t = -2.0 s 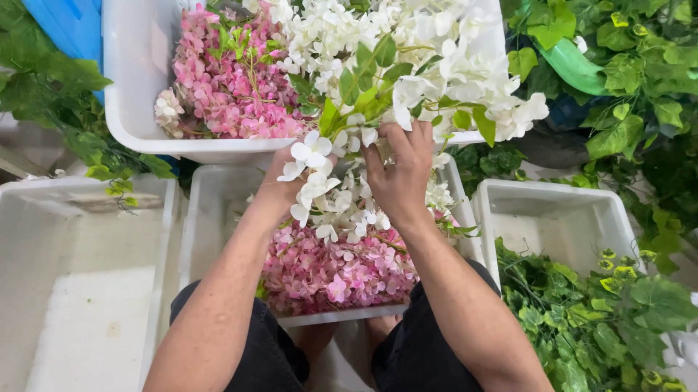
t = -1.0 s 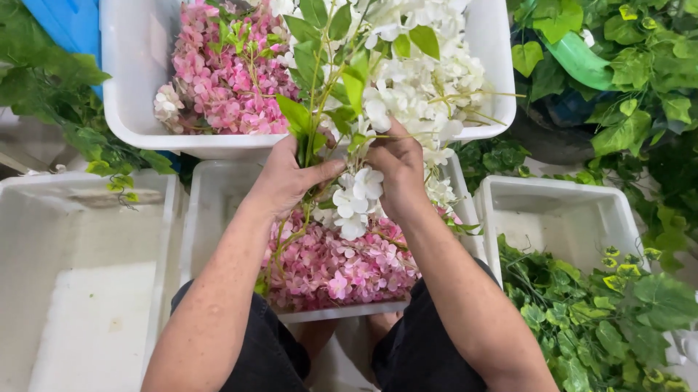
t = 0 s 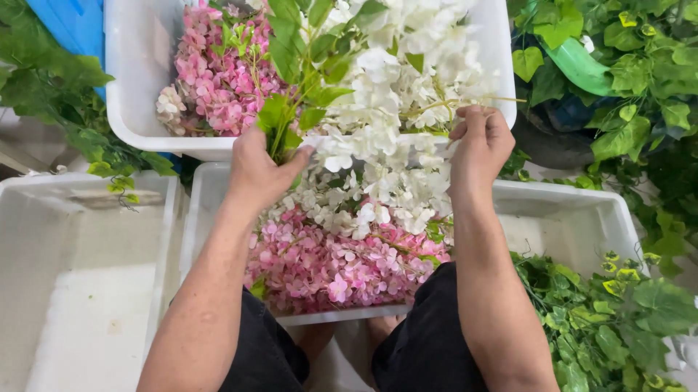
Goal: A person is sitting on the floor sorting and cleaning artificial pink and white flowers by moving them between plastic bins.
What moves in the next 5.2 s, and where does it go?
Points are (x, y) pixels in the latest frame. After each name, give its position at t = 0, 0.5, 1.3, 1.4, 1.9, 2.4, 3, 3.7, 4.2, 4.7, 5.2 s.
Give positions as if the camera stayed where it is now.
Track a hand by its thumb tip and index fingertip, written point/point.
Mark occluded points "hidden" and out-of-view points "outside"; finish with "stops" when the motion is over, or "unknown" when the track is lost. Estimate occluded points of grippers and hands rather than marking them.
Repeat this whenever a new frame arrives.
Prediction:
white artificial flower bunch with green leaves: (344, 87) (349, 79) (365, 96) (364, 103) (320, 102) (316, 105) (335, 104) (369, 136) (428, 166) (384, 192) (361, 178)
left hand: (309, 152)/(286, 143) (291, 137)/(292, 127) (361, 186)/(310, 115) (331, 175)/(320, 116) (310, 145)/(295, 114) (313, 152)/(298, 123) (318, 160)/(300, 124) (327, 191)/(336, 195) (354, 227)/(359, 178) (292, 207)/(293, 205) (302, 199)/(297, 174)
right hand: (476, 109)/(461, 115) (432, 117)/(460, 75) (333, 167)/(347, 192) (313, 193)/(329, 158) (428, 159)/(448, 163) (440, 103)/(437, 104) (431, 121)/(441, 127) (376, 125)/(335, 117) (456, 140)/(441, 135) (428, 203)/(414, 181) (398, 204)/(407, 160)

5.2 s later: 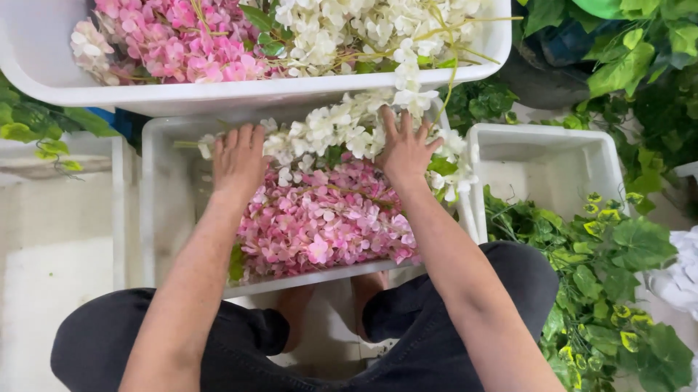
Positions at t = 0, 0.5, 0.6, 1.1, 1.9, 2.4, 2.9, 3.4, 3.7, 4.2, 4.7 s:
white artificial flower bunch with green leaves: (333, 133) (321, 138) (320, 139) (317, 143) (349, 148) stops
left hand: (266, 160)/(258, 130) (316, 185)/(293, 139) (307, 183)/(291, 141) (306, 188)/(288, 146) (325, 160)/(325, 95) (330, 123)/(323, 71) (338, 116)/(326, 64) (342, 118)/(331, 70) (326, 72)/(319, 60) (293, 74)/(293, 71) (337, 119)/(333, 122)
right hand: (377, 162)/(386, 110) (348, 166)/(361, 138) (348, 168)/(358, 146) (346, 172)/(359, 152) (368, 139)/(381, 132) (396, 66)/(403, 40) outside outside (364, 76)/(365, 76) (296, 166)/(291, 136) (337, 41)/(335, 49)

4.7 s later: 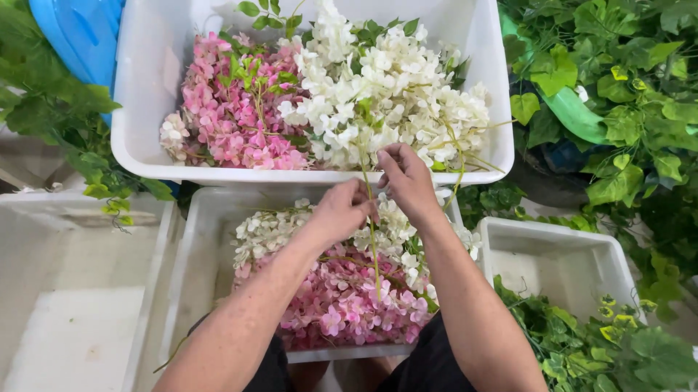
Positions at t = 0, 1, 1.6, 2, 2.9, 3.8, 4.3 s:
white artificial flower bunch with green leaves: (349, 109) (396, 88) (342, 87) (396, 98) (410, 102) (429, 104) (412, 113)
left hand: (376, 205)/(372, 206) (374, 167)/(375, 165) (337, 166)/(340, 164) (378, 203)/(379, 207) (365, 190)/(374, 180) (358, 186)/(356, 171) (321, 196)/(321, 176)
right hand: (382, 153)/(379, 155) (380, 155)/(376, 166) (364, 171)/(368, 185) (423, 145)/(417, 142) (466, 126)/(485, 118) (462, 133)/(465, 130) (439, 139)/(453, 114)

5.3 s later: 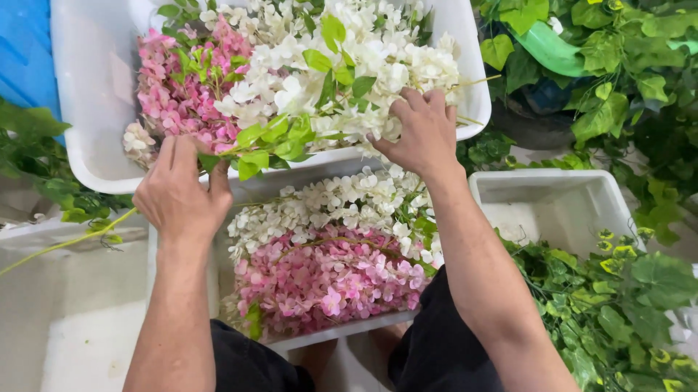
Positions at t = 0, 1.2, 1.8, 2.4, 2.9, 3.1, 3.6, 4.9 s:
white artificial flower bunch with green leaves: (322, 98) (375, 122) (336, 104) (267, 80) (235, 95) (240, 90) (238, 109) (246, 83)
left hand: (223, 156)/(208, 156) (240, 184)/(228, 200) (190, 161)/(192, 185) (201, 154)/(205, 171) (172, 159)/(181, 166) (199, 160)/(210, 148) (194, 167)/(206, 148) (281, 167)/(250, 134)
right hand: (371, 140)/(392, 118) (477, 71)/(481, 66) (436, 98)/(440, 89) (364, 151)/(357, 148) (358, 163)/(344, 108) (304, 229)/(295, 216) (310, 154)/(308, 127) (276, 166)/(279, 129)

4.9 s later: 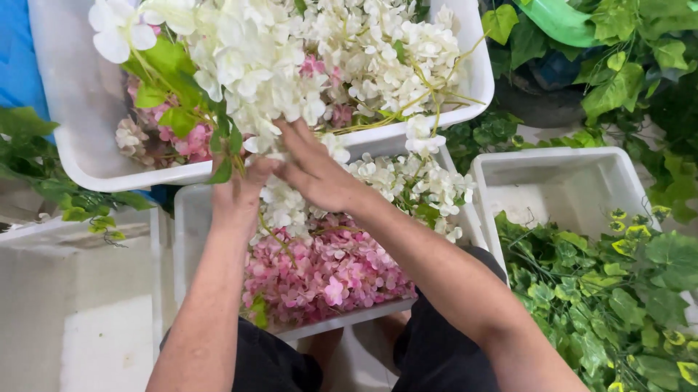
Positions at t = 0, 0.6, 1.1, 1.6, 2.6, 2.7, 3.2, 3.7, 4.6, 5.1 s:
white artificial flower bunch with green leaves: (234, 76) (153, 90) (131, 101) (119, 98) (221, 84) (222, 81) (268, 91) (255, 80) (262, 71) (349, 65)
left hand: (273, 160)/(242, 129) (215, 147)/(159, 140) (206, 147)/(144, 138) (197, 148)/(132, 140) (221, 140)/(220, 147) (225, 136)/(227, 140) (235, 145)/(230, 155) (245, 138)/(240, 139) (230, 141)/(248, 154) (273, 164)/(278, 176)
right hand: (269, 160)/(271, 123) (365, 139)/(365, 127) (376, 94)/(358, 88) (433, 69)/(435, 69) (359, 96)/(352, 89) (341, 107)/(336, 97) (337, 109)/(330, 94) (332, 114)/(331, 108) (308, 124)/(318, 104) (368, 80)/(355, 87)

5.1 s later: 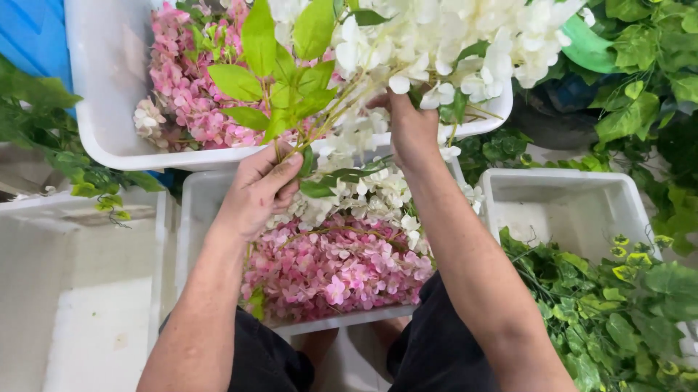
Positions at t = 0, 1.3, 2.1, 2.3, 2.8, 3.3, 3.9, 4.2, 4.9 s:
white artificial flower bunch with green leaves: (382, 60) (286, 59) (395, 110) (377, 95) (337, 105) (341, 117) (340, 107) (337, 107) (330, 104)
left hand: (297, 153)/(301, 165) (188, 139)/(215, 148) (265, 154)/(255, 161) (241, 131)/(226, 151) (207, 135)/(190, 147) (217, 135)/(215, 150) (214, 122)/(226, 134) (212, 108)/(228, 139) (206, 103)/(231, 141)
right hand: (397, 77)/(383, 83) (456, 45)/(453, 36) (472, 109)/(471, 83) (474, 118)/(480, 75) (527, 100)/(511, 59) (409, 139)/(411, 83) (415, 112)/(413, 69) (409, 108)/(412, 102) (376, 138)/(404, 95)

